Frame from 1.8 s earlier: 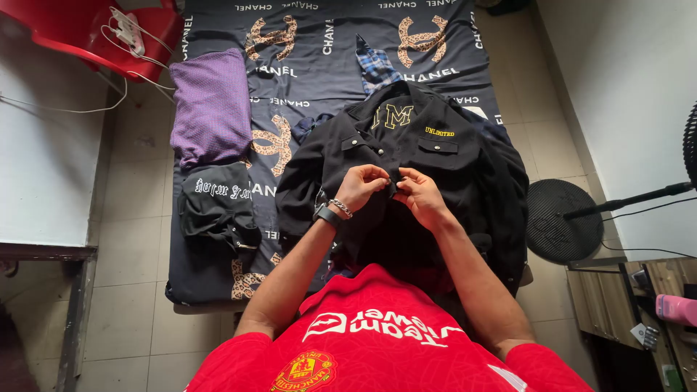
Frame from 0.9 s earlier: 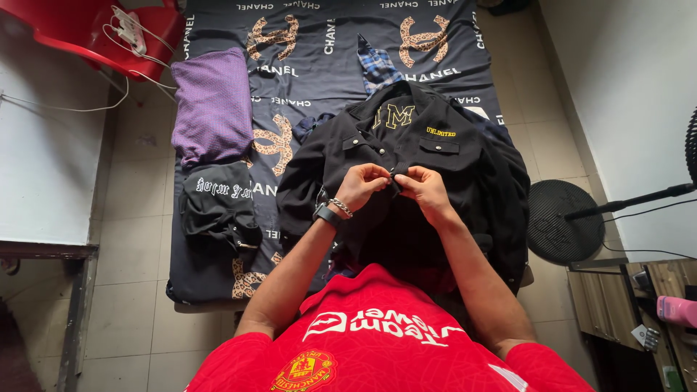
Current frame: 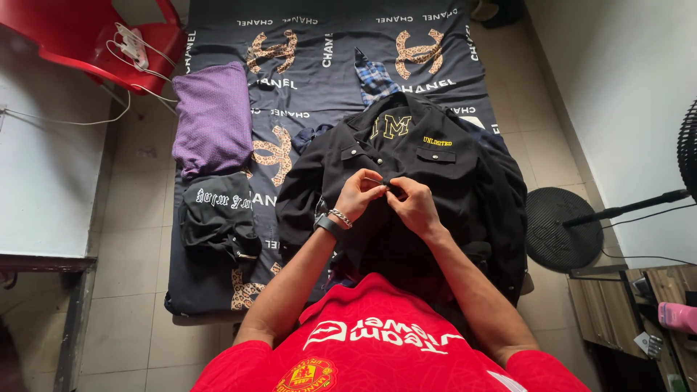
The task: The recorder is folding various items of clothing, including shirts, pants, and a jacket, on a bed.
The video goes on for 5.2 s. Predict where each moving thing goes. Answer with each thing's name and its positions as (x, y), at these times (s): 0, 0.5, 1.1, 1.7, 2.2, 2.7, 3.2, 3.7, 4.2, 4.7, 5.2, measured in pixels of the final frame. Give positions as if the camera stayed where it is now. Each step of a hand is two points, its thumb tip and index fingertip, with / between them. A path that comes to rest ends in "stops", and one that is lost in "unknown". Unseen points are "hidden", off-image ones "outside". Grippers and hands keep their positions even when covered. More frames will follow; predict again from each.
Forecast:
left hand: (383, 187)/(380, 179) (386, 196)/(391, 185) (390, 194)/(385, 192) (387, 196)/(387, 186) (383, 214)/(387, 210) (379, 234)/(385, 235) (365, 228)/(370, 227) (376, 236)/(375, 231) (375, 234)/(371, 232) (379, 231)/(375, 228) (379, 228)/(375, 227)
right hand: (388, 193)/(390, 182) (391, 199)/(390, 189) (395, 194)/(398, 196) (395, 190)/(397, 192) (407, 198)/(406, 205) (428, 226)/(432, 217) (392, 209)/(394, 209) (386, 228)/(393, 223) (389, 228)/(394, 225) stops

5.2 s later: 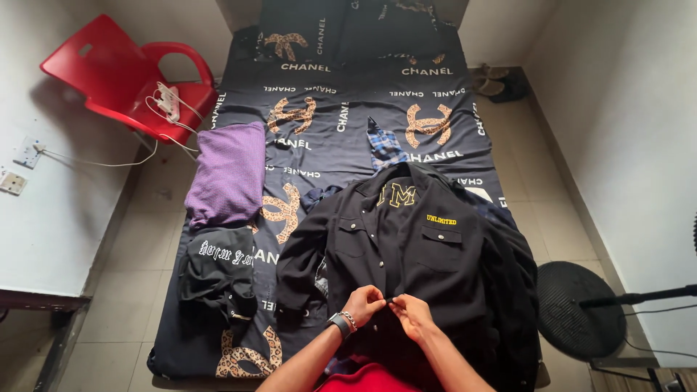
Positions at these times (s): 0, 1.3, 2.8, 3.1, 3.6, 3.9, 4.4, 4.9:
left hand: (384, 302)/(380, 300) (384, 287)/(383, 288) (385, 276)/(383, 274) (385, 278)/(385, 272) (387, 277)/(386, 272) (386, 273)/(385, 270) (387, 273)/(389, 275) (387, 277)/(387, 279)
right hand: (398, 297)/(397, 298) (394, 290)/(391, 284) (388, 287)/(394, 288) (390, 287)/(396, 287) (391, 286)/(392, 284) (391, 278)/(387, 283) (392, 280)/(389, 280) (392, 278)/(387, 287)

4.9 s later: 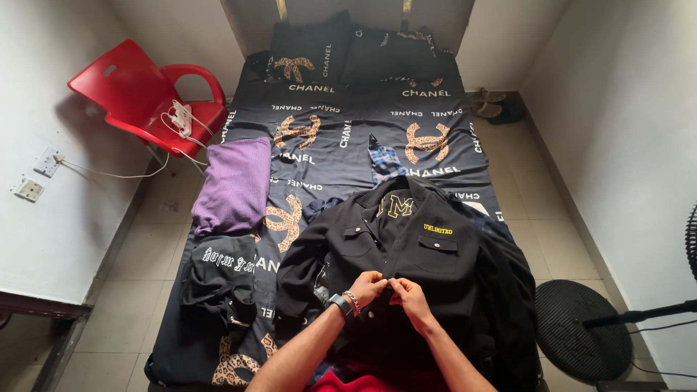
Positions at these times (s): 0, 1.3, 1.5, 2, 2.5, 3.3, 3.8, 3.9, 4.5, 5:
left hand: (388, 280)/(388, 283) (392, 298)/(388, 297) (388, 318)/(382, 313) (380, 289)/(381, 285) (390, 284)/(389, 281) (391, 256)/(387, 253) (402, 255)/(402, 252) stops
right hand: (392, 280)/(387, 289) (398, 280)/(399, 291) (401, 280)/(406, 285) (388, 286)/(402, 283) (417, 285)/(417, 284) (431, 265)/(430, 270) (421, 256)/(422, 256) (420, 254)/(420, 255) (414, 255)/(416, 253) (412, 259)/(411, 255)

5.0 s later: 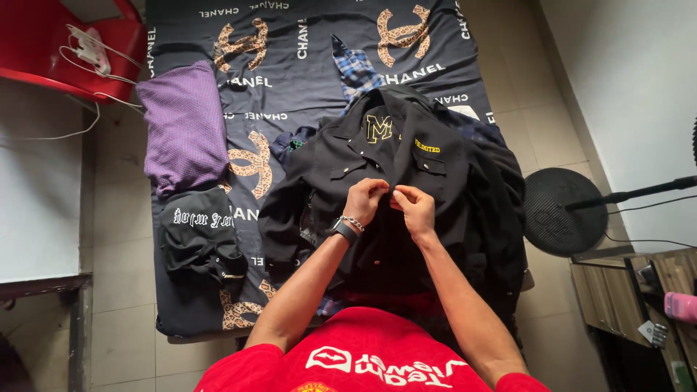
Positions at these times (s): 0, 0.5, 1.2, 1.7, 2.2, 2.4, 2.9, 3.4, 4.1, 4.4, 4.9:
right hand: (395, 192)/(394, 188) (388, 194)/(391, 191) (384, 205)/(387, 204) (384, 203)/(385, 200) (384, 201)/(391, 196) (385, 200)/(390, 197) (386, 200)/(390, 195) (387, 197)/(384, 196) (395, 195)/(385, 197) (396, 194)/(387, 197) (392, 193)/(389, 206)

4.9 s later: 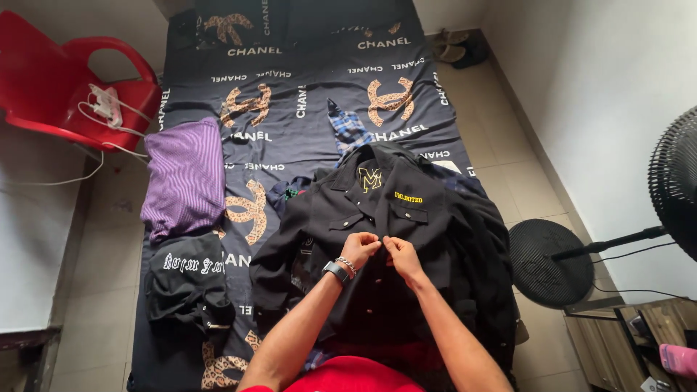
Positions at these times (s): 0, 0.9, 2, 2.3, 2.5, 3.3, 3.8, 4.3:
left hand: (380, 243)/(379, 242) (381, 243)/(377, 242) (380, 241)/(378, 243) (380, 241)/(379, 247) (380, 243)/(380, 248) (382, 247)/(380, 247) (379, 246)/(379, 250) (390, 262)/(384, 263)
right hand: (385, 237)/(382, 250) (383, 240)/(388, 251) (384, 246)/(391, 251) (382, 246)/(387, 254) (384, 243)/(389, 252) (386, 240)/(390, 251) (386, 243)/(389, 253) (391, 238)/(400, 244)

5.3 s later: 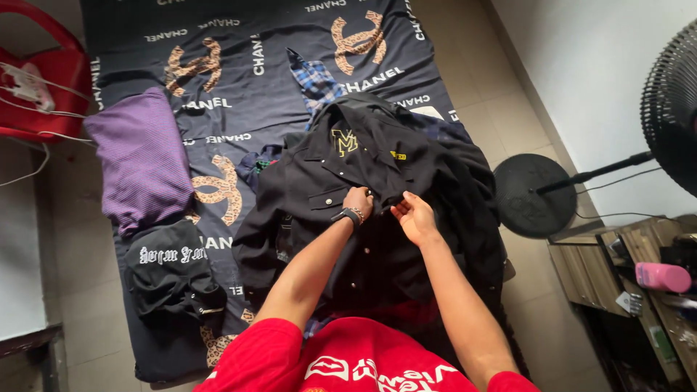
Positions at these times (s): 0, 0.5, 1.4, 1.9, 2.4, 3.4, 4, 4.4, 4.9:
black button-up jacket with yellow lettering: (370, 212) (371, 213) (371, 218) (372, 221) (372, 222) (371, 221) (370, 222) (375, 238) (374, 238)
left hand: (371, 197)/(368, 193) (362, 192)/(359, 187) (339, 157)/(336, 153) (355, 175)/(358, 169) (361, 201)/(364, 196) (358, 202)/(359, 199) (360, 203)/(361, 199) (389, 282)/(379, 280) (367, 232)/(357, 232)
right hand: (407, 192)/(405, 194) (387, 186)/(388, 185) (409, 172)/(409, 171) (392, 175)/(391, 172) (367, 203)/(370, 199) (362, 212)/(366, 206) (373, 201)/(373, 203) (370, 199)/(377, 193) (397, 162)/(396, 163)

